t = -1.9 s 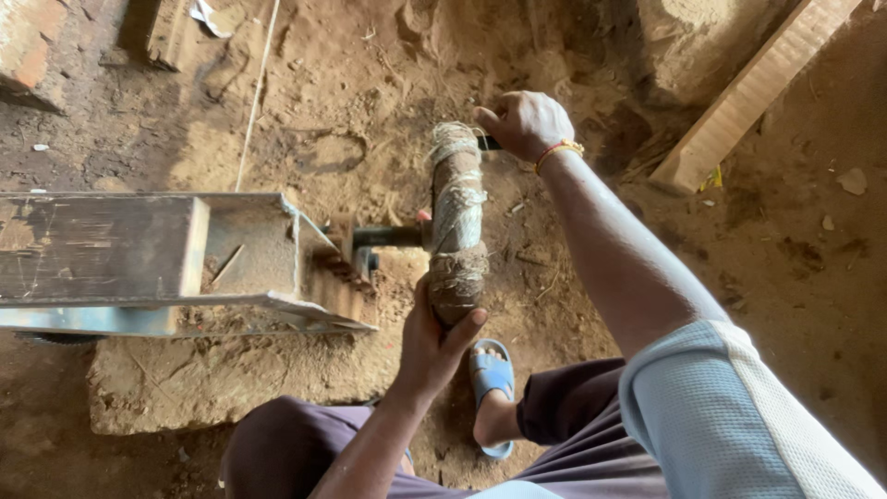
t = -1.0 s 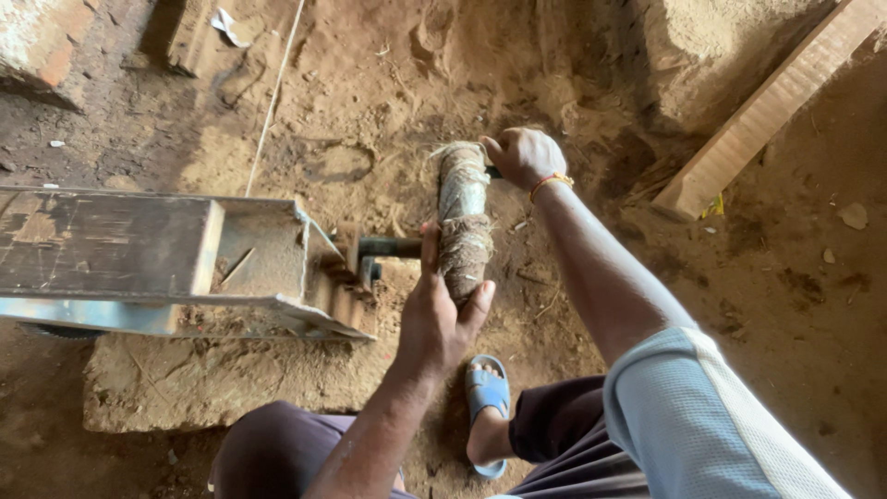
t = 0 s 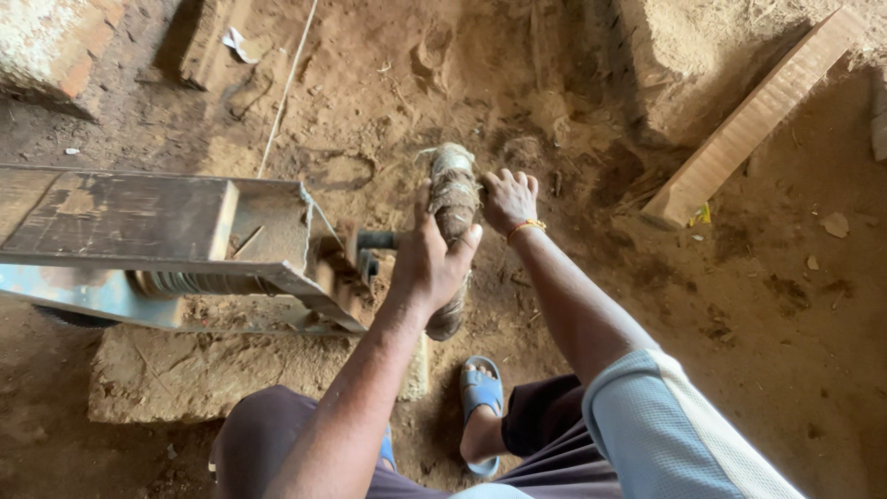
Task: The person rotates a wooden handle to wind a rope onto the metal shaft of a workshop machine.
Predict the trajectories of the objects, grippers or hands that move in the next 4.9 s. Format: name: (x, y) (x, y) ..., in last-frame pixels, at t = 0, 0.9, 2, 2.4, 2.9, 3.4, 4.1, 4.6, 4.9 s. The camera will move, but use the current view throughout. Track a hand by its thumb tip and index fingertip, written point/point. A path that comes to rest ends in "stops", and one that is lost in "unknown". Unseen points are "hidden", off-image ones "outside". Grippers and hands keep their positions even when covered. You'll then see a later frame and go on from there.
twine-wrapped handwheel with crank handle: (452, 236) (456, 241) (598, 255) (542, 284) (546, 323) (515, 315) (487, 293) (405, 286) (384, 281)
left hand: (473, 228)/(418, 182) (476, 214)/(419, 178) (257, 367)/(257, 349) (211, 456)/(212, 443) outside/(259, 491) (278, 481)/(282, 477) (252, 456)/(261, 480) (414, 390)/(403, 348) (442, 379)/(402, 307)
right hand: (481, 192)/(482, 185) (460, 312)/(452, 290) (625, 315)/(611, 279) (583, 327)/(566, 302) (599, 331)/(563, 313) (566, 305)/(535, 302) (511, 276)/(505, 273) (421, 276)/(441, 292) (356, 290)/(373, 240)

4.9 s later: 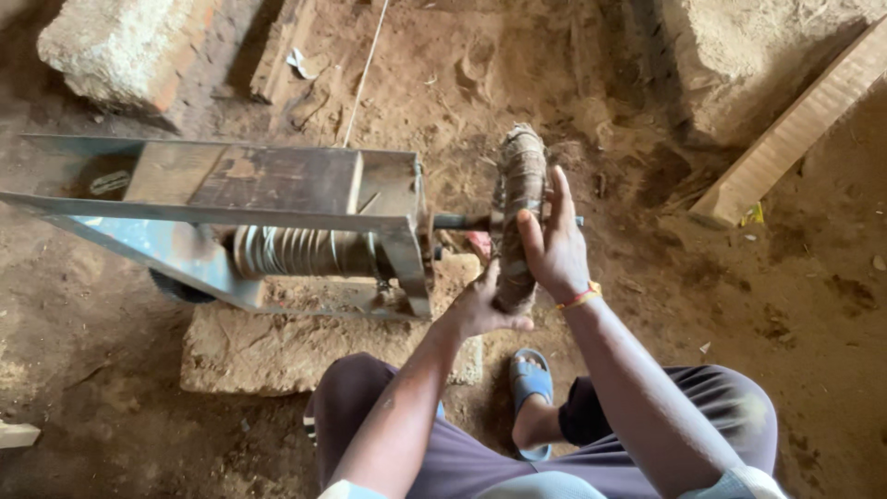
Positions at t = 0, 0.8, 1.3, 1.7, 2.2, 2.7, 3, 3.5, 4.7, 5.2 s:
twine-wrapped handwheel with crank handle: (518, 219) (546, 210) (560, 206) (571, 209) (571, 203) (568, 201) (565, 198) (545, 205) stops
left hand: (529, 333)/(490, 255) (558, 309)/(533, 248) (575, 301)/(542, 250) (555, 292)/(540, 229) (560, 284)/(543, 234) (568, 273)/(550, 241) (569, 261)/(541, 234) (577, 253)/(547, 238) (571, 265)/(557, 272) (571, 284)/(561, 267)
right hand: (522, 214)/(556, 172) (557, 162)/(573, 127) (577, 141)/(585, 116) (598, 139)/(607, 115) (556, 133)/(583, 113) (567, 125)/(567, 111) (565, 119)/(556, 113) (543, 136)/(540, 137) stops

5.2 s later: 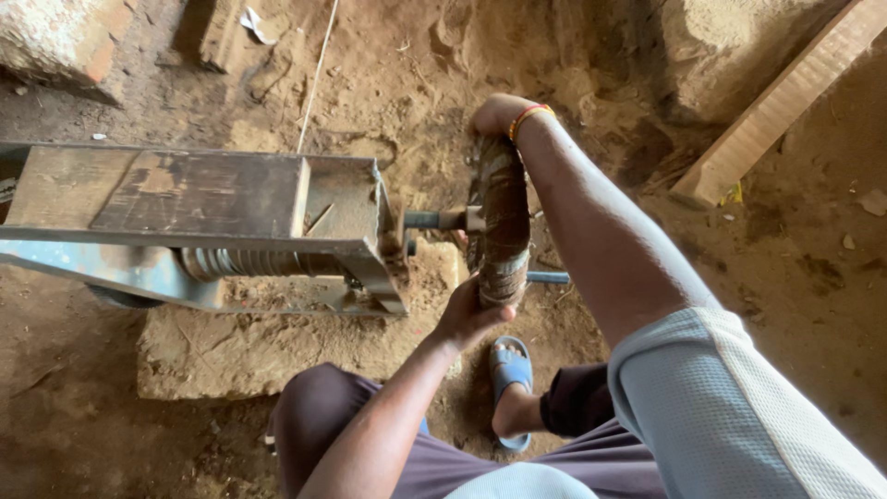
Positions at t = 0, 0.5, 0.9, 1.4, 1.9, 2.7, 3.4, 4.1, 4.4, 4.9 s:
left hand: (511, 310)/(515, 282) (508, 306)/(511, 281) (506, 297)/(508, 287) (505, 299)/(507, 285) (510, 320)/(500, 288) (516, 316)/(499, 281) (512, 322)/(498, 271) (508, 322)/(499, 298) (484, 305)/(502, 264) (481, 301)/(500, 267)
right hand: (477, 134)/(482, 139) (463, 195)/(467, 149) (469, 177)/(465, 145) (469, 161)/(460, 141) (467, 153)/(459, 139) (464, 142)/(455, 137) (468, 136)/(461, 132) (467, 135)/(469, 138) (467, 132)/(467, 133) (465, 166)/(472, 118)

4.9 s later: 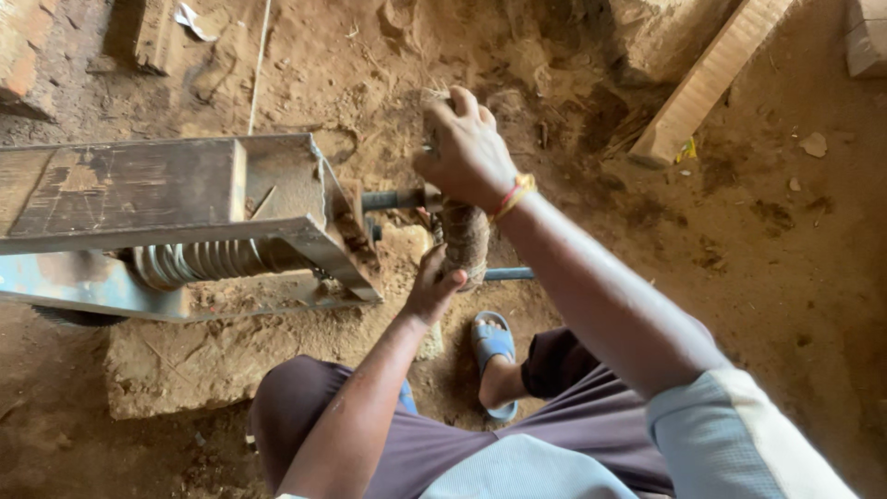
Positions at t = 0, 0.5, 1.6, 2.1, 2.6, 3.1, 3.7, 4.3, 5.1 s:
left hand: (459, 277)/(473, 245) (457, 270)/(473, 249) (466, 275)/(472, 256) (467, 259)/(471, 251) (463, 278)/(441, 216) (466, 276)/(475, 256) (465, 262)/(473, 248) (466, 275)/(473, 254) (462, 264)/(470, 252)
right hand: (426, 147)/(427, 99) (427, 135)/(417, 123) (423, 123)/(412, 114) (424, 116)/(413, 117) (429, 116)/(416, 115) (427, 116)/(414, 115) (427, 113)/(414, 113) (425, 71)/(423, 67) (425, 127)/(416, 114)

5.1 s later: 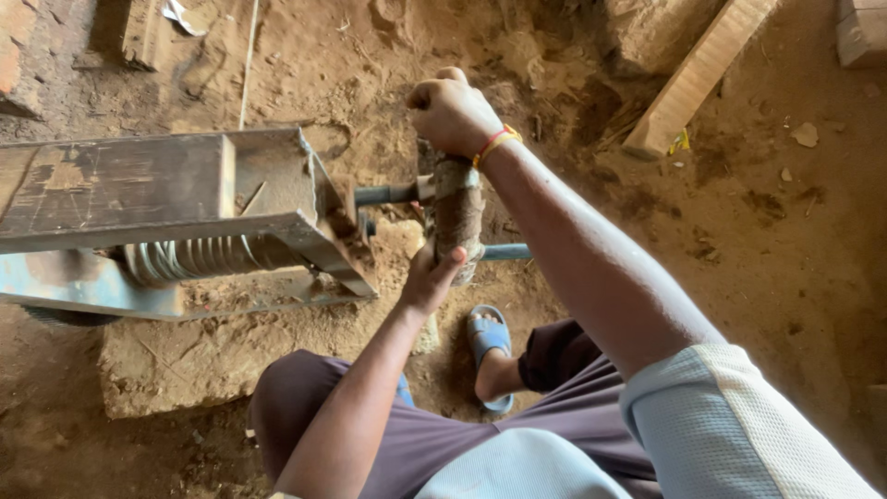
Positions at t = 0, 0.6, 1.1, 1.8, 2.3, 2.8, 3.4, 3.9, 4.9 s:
left hand: (459, 255)/(466, 244) (465, 275)/(471, 251) (471, 281)/(464, 253) (475, 277)/(465, 265) (453, 284)/(449, 229) (473, 288)/(455, 237) (481, 274)/(466, 246) (482, 269)/(471, 255) (468, 259)/(464, 259)
right hand: (420, 118)/(411, 106) (422, 111)/(413, 101) (421, 112)/(410, 102) (421, 109)/(407, 105) (422, 109)/(409, 103) (422, 107)/(408, 103) (421, 103)/(407, 98) (422, 109)/(407, 102) (429, 153)/(424, 105)

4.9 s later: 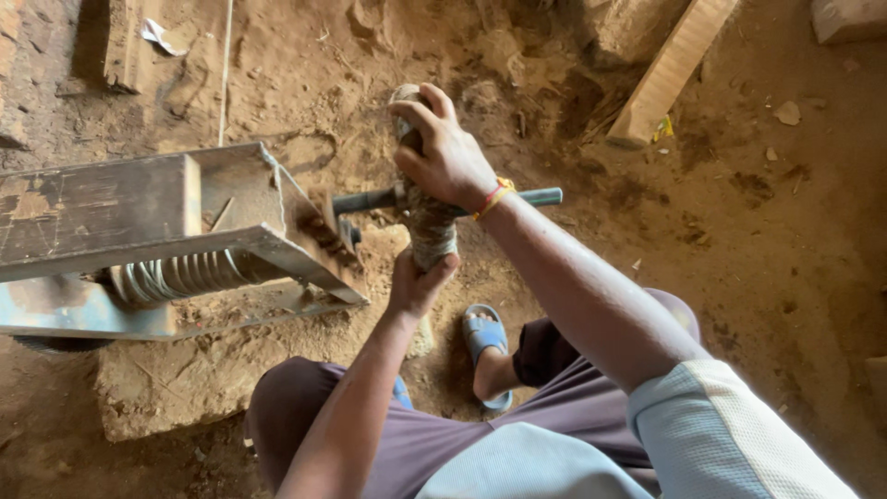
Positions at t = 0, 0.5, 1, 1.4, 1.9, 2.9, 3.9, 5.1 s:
left hand: (452, 259)/(449, 259) (448, 246)/(448, 244) (445, 284)/(442, 270) (453, 281)/(447, 264) (454, 267)/(449, 266) (431, 273)/(449, 259) (424, 275)/(420, 232) (435, 286)/(437, 254)
right hand: (403, 155)/(394, 106) (396, 131)/(387, 103) (396, 129)/(384, 105) (398, 127)/(386, 107) (396, 104)/(385, 104) (454, 130)/(478, 134) (448, 105)/(464, 113) (442, 87)/(464, 92)

